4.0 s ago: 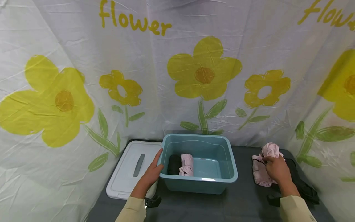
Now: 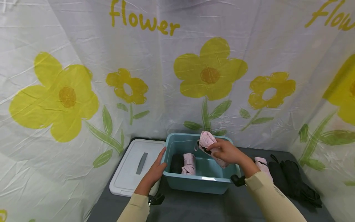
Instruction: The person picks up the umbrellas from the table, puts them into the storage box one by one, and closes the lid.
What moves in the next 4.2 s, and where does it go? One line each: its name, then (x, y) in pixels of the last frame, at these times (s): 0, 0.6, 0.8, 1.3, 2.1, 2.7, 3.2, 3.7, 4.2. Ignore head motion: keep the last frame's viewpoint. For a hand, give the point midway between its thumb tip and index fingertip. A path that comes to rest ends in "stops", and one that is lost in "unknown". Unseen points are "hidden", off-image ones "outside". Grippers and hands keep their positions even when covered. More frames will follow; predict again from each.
loosely folded pink umbrella: (211, 147) (208, 151) (208, 151) (206, 156) (205, 160) (205, 166) stops
right hand: (207, 151) (203, 153) (202, 153) (200, 157) (199, 162) (193, 155) (198, 152) (202, 152) (203, 151)

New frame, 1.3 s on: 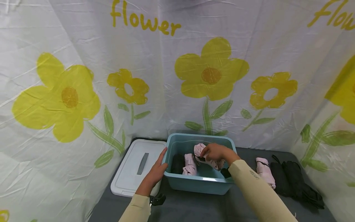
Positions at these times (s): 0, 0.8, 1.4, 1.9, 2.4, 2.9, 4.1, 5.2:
loosely folded pink umbrella: (207, 156) (206, 160) (206, 166) stops
right hand: (201, 157) (200, 162) (194, 155) (199, 152) (203, 152) (204, 151) (218, 147) (233, 150)

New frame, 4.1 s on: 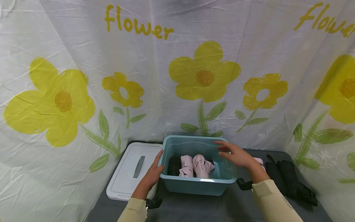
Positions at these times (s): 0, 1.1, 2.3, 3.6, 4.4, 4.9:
slim folded pink umbrella: (260, 164) (260, 164) (260, 164) (260, 164) (255, 168) (254, 169)
right hand: (213, 147) (228, 150) (239, 159) (247, 169) (248, 170) unknown

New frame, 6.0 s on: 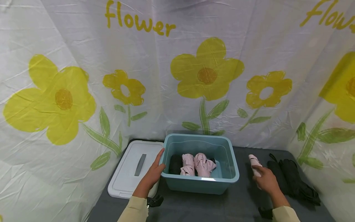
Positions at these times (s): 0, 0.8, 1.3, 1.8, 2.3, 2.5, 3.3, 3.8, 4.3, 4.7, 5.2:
slim folded pink umbrella: (257, 169) (254, 158) (251, 154) (248, 150) (242, 147) (239, 147) (227, 146) (223, 148) (218, 149) (215, 152) (212, 156)
right hand: (251, 170) (248, 161) (246, 157) (242, 153) (237, 149) (234, 149) (223, 149) (219, 151) (215, 152) (212, 154) (210, 157)

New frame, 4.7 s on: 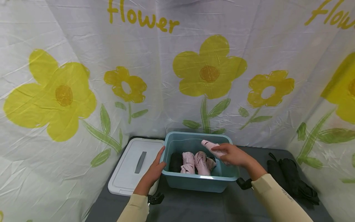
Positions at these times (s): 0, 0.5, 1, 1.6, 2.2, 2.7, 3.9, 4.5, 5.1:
slim folded pink umbrella: (216, 150) (214, 154) (214, 159) (215, 166) stops
right hand: (212, 153) (211, 156) (210, 159) (210, 156) (213, 155) (225, 147) (248, 155) (256, 162) (262, 167)

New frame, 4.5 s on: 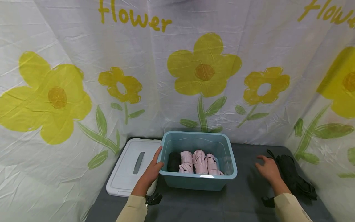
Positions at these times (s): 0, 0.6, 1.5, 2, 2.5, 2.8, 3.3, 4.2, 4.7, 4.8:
folded black umbrella: (276, 167) (276, 167) (275, 172) (274, 173) (273, 174) (272, 174) (268, 172) (258, 168) (251, 161) (250, 160)
right hand: (253, 160) (260, 164) (263, 173) (261, 175) (260, 177) (260, 178) unknown

